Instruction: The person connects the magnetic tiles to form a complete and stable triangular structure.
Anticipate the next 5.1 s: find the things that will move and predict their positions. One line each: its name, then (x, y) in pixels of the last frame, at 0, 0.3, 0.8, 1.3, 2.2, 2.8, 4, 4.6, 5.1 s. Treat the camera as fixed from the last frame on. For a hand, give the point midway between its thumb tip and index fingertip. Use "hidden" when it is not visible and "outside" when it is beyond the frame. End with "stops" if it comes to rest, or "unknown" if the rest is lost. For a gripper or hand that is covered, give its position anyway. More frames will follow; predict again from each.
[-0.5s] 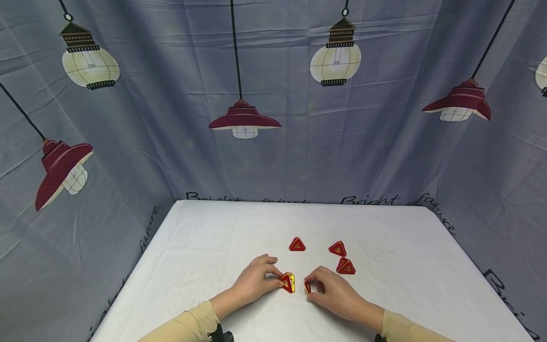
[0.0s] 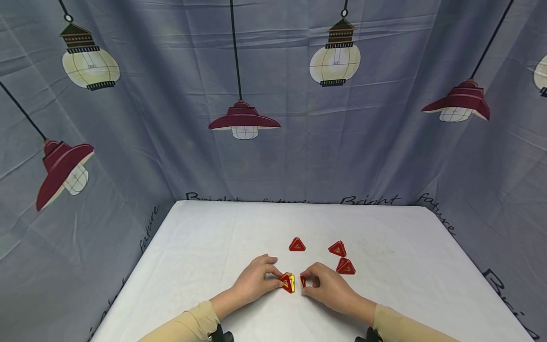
red magnetic tile pyramid: (288, 282) (288, 282) (287, 282) (287, 282) (288, 282) (287, 282) (287, 280) (294, 273) (298, 264)
red triangular magnetic tile: (303, 281) (301, 280) (296, 279) (293, 279) (294, 280) (293, 280) (293, 279) (299, 271) (302, 262)
left hand: (287, 283) (287, 283) (287, 282) (287, 282) (287, 282) (288, 282) (286, 282) (293, 275) (298, 268)
right hand: (306, 287) (303, 285) (298, 283) (296, 282) (296, 286) (295, 284) (299, 283) (306, 276) (308, 268)

